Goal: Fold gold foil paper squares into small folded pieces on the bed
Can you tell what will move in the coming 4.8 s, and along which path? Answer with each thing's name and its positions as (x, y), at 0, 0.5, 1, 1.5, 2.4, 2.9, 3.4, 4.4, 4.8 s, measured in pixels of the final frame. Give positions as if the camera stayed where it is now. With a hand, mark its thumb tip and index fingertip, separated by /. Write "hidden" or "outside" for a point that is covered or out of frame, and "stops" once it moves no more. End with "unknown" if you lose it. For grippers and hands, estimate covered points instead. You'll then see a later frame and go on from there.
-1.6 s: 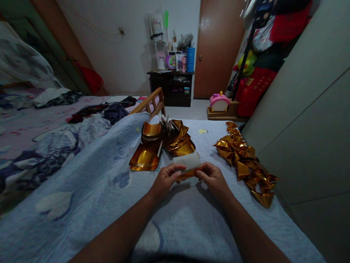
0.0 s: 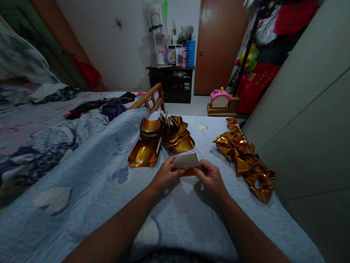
left hand: (187, 171)/(183, 159) (187, 172)/(183, 159) (184, 168)/(184, 164) (182, 169)/(177, 173) (181, 171)/(176, 175) (179, 168)/(176, 173) (176, 164)/(174, 169) (180, 166)/(179, 167) (181, 167)/(182, 164)
right hand: (193, 169)/(194, 172) (194, 169)/(193, 173) (196, 164)/(196, 167) (191, 166)/(190, 160) (188, 166)/(187, 162) (188, 166)/(187, 162) (190, 167)/(188, 161) (193, 167)/(193, 166) (194, 170)/(194, 171)

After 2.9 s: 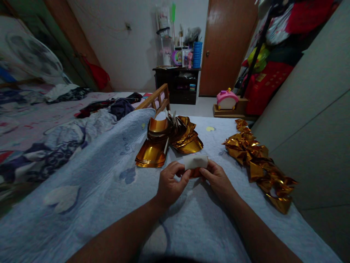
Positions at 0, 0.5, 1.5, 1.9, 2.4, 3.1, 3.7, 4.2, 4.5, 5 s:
gold foil paper square with white back: (196, 164) (195, 164) (196, 166) (195, 167) (195, 167) (195, 172) (196, 173) (194, 174) (193, 174) (196, 175)
left hand: (189, 170)/(186, 176) (185, 166)/(183, 171) (189, 168)/(187, 169) (190, 169)/(191, 166) (191, 170)/(192, 166) (185, 177)/(189, 173) (191, 179)/(196, 180) (191, 181)/(192, 177) (190, 182)/(193, 177) (188, 183)/(192, 178)
right hand: (198, 169)/(196, 165) (200, 170)/(197, 164) (203, 170)/(202, 169) (204, 173)/(204, 174) (205, 171)/(205, 173) (206, 174)/(205, 166) (206, 172)/(202, 168) (197, 176)/(199, 176) (191, 179)/(198, 176) (203, 179)/(206, 171)

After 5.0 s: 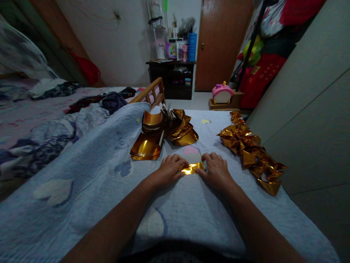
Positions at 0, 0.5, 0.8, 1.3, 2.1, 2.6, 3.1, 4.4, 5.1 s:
left hand: (184, 173)/(188, 169) (183, 173)/(188, 168) (188, 180)/(188, 168) (185, 165)/(187, 166) (180, 168)/(187, 166) (186, 172)/(189, 172) (184, 173)/(187, 173) (189, 174)/(187, 176) (188, 173)/(186, 175)
right hand: (198, 169)/(202, 162) (210, 166)/(208, 162) (196, 172)/(194, 169) (200, 166)/(196, 167) (197, 171)/(193, 172) (194, 174)/(194, 174) (192, 184)/(191, 178) (192, 173)/(192, 176) (192, 173)/(194, 174)

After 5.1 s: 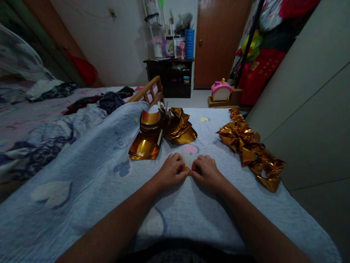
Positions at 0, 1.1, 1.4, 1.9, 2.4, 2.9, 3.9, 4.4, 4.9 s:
gold foil paper square with white back: (188, 166) (189, 166) (188, 166) (186, 166) (189, 167) (189, 166) (188, 161) (184, 156) (188, 154)
left hand: (187, 172)/(185, 174) (187, 171)/(185, 172) (186, 172)/(186, 172) (184, 173)/(186, 173) (184, 174)/(188, 172) (183, 174)/(187, 172) (185, 171)/(185, 146) (187, 169)/(176, 141) (188, 165)/(172, 139)
right hand: (191, 172)/(193, 172) (193, 170)/(191, 171) (192, 170)/(189, 173) (188, 170)/(189, 170) (193, 171)/(193, 162) (192, 166)/(196, 161) (190, 169)/(191, 152) (192, 166)/(195, 149) (197, 162)/(196, 151)

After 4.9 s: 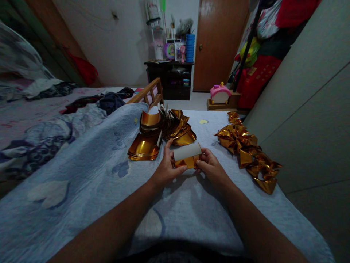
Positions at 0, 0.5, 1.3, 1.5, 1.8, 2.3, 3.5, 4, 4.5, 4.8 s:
gold foil paper square with white back: (187, 156) (191, 159) (190, 165) (189, 165) stops
left hand: (187, 166)/(171, 140) (181, 173)/(190, 164) (188, 179)/(190, 180) (189, 179)/(189, 180) (187, 174)/(189, 176) (183, 176)/(182, 177) (183, 174)/(181, 176) (183, 173)/(181, 176) (181, 173)/(182, 173) (182, 165)/(181, 171)
right hand: (196, 164)/(195, 152) (200, 161)/(202, 151) (196, 167)/(192, 168) (196, 170)/(190, 173) (192, 175)/(189, 174) (189, 173)/(188, 175) (187, 171)/(189, 174) stops

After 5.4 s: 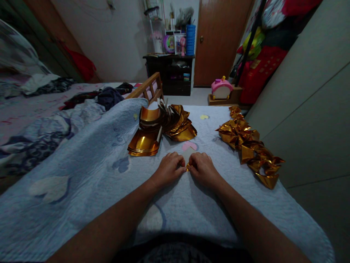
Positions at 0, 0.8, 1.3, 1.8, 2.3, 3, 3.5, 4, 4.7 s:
left hand: (186, 169)/(184, 168) (186, 168)/(186, 167) (186, 169)/(187, 168) (186, 168)/(187, 168) (185, 169)/(187, 169) (188, 168)/(189, 168) (187, 167)/(189, 155) (184, 162)/(187, 159) (183, 150)/(181, 148)
right hand: (191, 166)/(190, 166) (191, 168)/(190, 168) (191, 168)/(190, 168) (190, 166)/(188, 165) (194, 167)/(187, 164) (197, 158)/(199, 159) (195, 158)/(196, 158) (189, 161)/(190, 160) (194, 154)/(190, 155)

